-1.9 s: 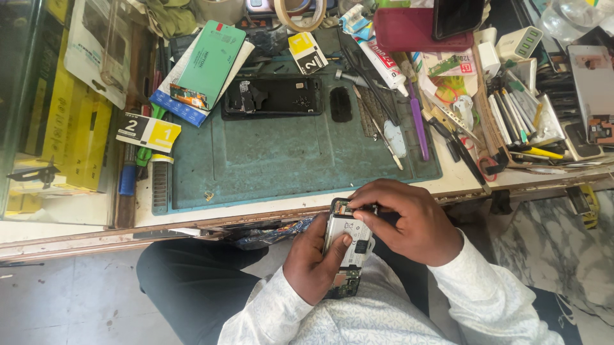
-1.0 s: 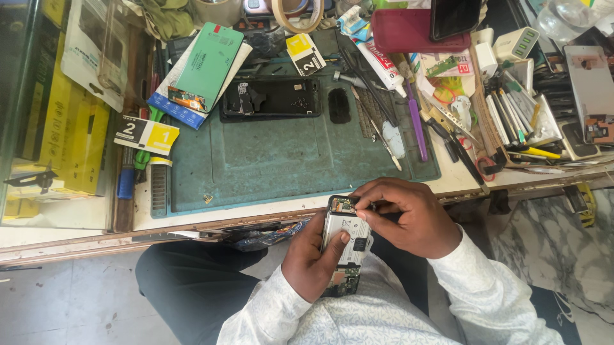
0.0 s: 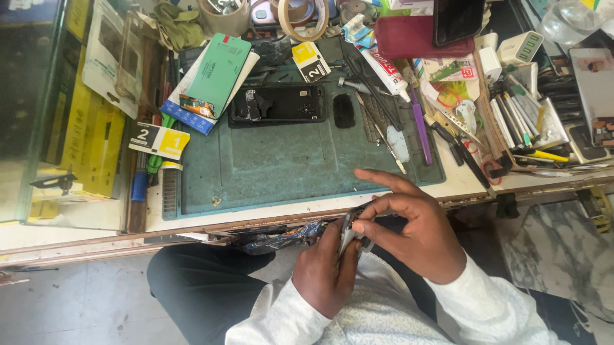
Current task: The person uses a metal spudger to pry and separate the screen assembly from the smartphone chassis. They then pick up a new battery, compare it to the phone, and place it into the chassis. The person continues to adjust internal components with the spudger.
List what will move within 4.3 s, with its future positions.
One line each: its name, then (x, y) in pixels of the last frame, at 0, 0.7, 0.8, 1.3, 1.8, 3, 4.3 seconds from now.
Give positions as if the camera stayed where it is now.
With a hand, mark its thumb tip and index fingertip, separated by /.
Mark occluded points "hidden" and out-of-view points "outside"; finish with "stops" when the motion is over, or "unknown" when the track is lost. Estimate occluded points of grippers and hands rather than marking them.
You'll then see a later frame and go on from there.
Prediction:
opened smartphone chassis with battery: (350, 244) (351, 227) (351, 227) (349, 240) (351, 249) (352, 254) (350, 254)
left hand: (355, 246)/(348, 222) (351, 239)/(345, 208) (352, 240)/(345, 208) (347, 231)/(344, 215) (348, 237)/(347, 215) (353, 242)/(349, 223) (348, 242)/(350, 219)
right hand: (360, 230)/(363, 221) (363, 229)/(361, 221) (363, 229)/(361, 221) (354, 228)/(359, 217) (350, 222)/(353, 210) (354, 226)/(364, 216) (351, 227)/(356, 218)

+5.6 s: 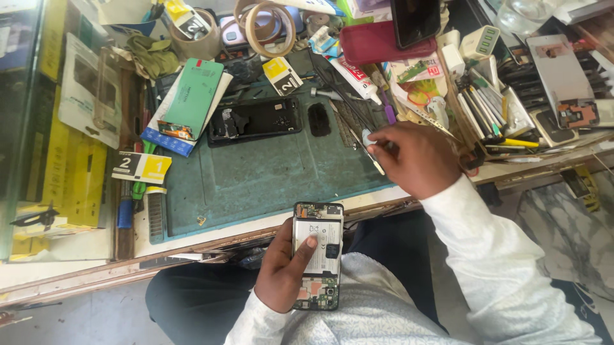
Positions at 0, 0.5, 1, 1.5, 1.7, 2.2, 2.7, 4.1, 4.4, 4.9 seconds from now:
opened smartphone chassis with battery: (318, 256) (310, 260) (323, 262) (314, 267) (319, 285) (323, 291) (326, 293) stops
metal tweezers-like spudger: hidden hidden hidden (480, 121) (419, 174) (386, 207) (387, 213) (383, 213) (388, 212) (391, 221)
left hand: (314, 240)/(319, 220) (307, 246)/(311, 224) (318, 249)/(320, 222) (315, 255)/(318, 218) (322, 272)/(331, 235) (328, 280)/(338, 241) (330, 282)/(341, 243) (333, 282)/(345, 243) stops
right hand: (372, 146)/(375, 138) (431, 81)/(427, 73) (434, 121)/(422, 107) (473, 132)/(475, 129) (414, 185)/(413, 169) (364, 230)/(372, 207) (367, 229)/(368, 216) (365, 231)/(366, 223) (370, 230)/(371, 222) (369, 238)/(370, 232)

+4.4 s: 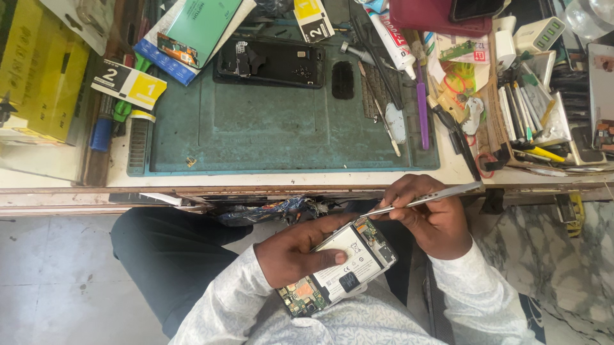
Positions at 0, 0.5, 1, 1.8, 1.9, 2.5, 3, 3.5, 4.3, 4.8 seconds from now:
metal tweezers-like spudger: (420, 200) (423, 210) (424, 215) (435, 210) (432, 212) (430, 212) (430, 208) (439, 213) (434, 213) (438, 224)
left hand: (345, 257)/(362, 220) (344, 257)/(365, 219) (344, 257)/(366, 218) (345, 256)/(365, 218) (345, 254)/(365, 218) (347, 258)/(367, 217) (351, 259)/(373, 216) (352, 260)/(374, 220) (355, 263)/(377, 223) (351, 261)/(377, 227)
right hand: (396, 214)/(398, 206) (392, 222)/(396, 216) (392, 224)/(395, 222) (400, 219)/(409, 210) (401, 221)/(408, 211) (396, 218)/(405, 211) (403, 217)/(409, 208) (407, 225)/(415, 215) (405, 226)/(412, 215) (405, 231)/(412, 224)

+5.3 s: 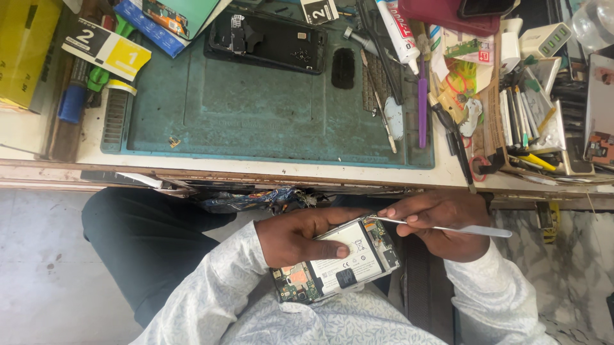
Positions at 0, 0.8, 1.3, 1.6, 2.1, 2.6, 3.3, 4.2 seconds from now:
opened smartphone chassis with battery: (336, 262) (336, 259) (338, 265) (337, 265) (337, 263) (335, 261) (332, 252) (340, 234)
metal tweezers-like spudger: (440, 227) (443, 211) (444, 223) (441, 208) (440, 206) (452, 211) (458, 197) (414, 216)
left hand: (349, 253)/(374, 218) (350, 251)/(373, 209) (351, 256)/(379, 208) (351, 256)/(380, 209) (353, 255)/(378, 210) (351, 252)/(377, 208) (344, 241)/(357, 222) (349, 242)/(346, 220)
right hand: (400, 227)/(410, 220) (410, 217)/(425, 206) (404, 224)/(419, 214) (407, 215)/(421, 206) (413, 209)/(423, 204) (424, 214)/(438, 206) (432, 193)/(450, 183) (369, 236)/(384, 228)

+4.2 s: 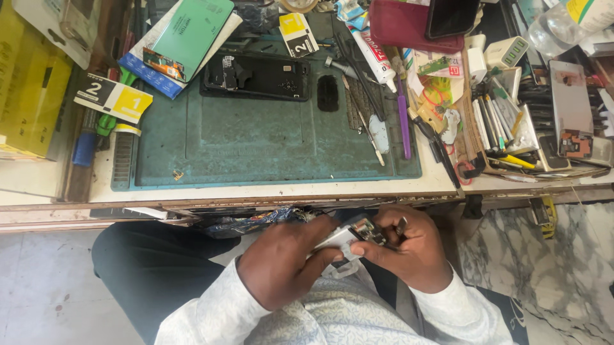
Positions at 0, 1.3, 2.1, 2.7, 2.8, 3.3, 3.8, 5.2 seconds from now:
metal tweezers-like spudger: (400, 227) hidden hidden hidden hidden hidden outside hidden

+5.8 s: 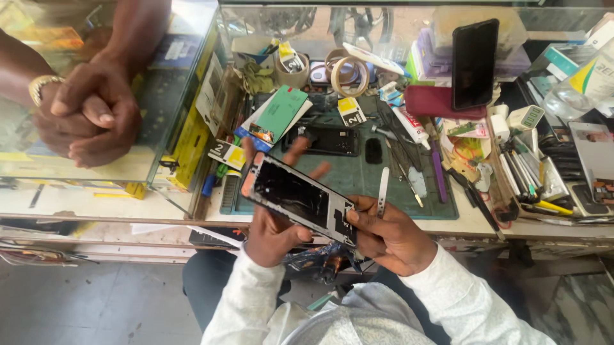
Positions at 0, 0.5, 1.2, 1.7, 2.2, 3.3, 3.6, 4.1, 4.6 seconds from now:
opened smartphone chassis with battery: (299, 199) (326, 188) (334, 184) stops
metal tweezers-like spudger: (382, 195) (414, 231) (424, 210) (423, 206) (426, 211) (425, 208) (420, 211) stops
left hand: (305, 242)/(247, 144) (330, 184)/(283, 162) (338, 192)/(285, 167) (341, 196)/(278, 166) (341, 195)/(292, 175) (343, 198)/(286, 171) (344, 199)/(283, 168) (344, 201)/(281, 169) (345, 203)/(295, 174)
right hand: (356, 214)/(336, 207) (375, 233)/(375, 207) (384, 216)/(380, 204) (384, 213)/(383, 204) (383, 217)/(383, 202) (391, 211)/(386, 199) (383, 217)/(381, 199) (381, 213)/(380, 197) (380, 212)/(381, 198)

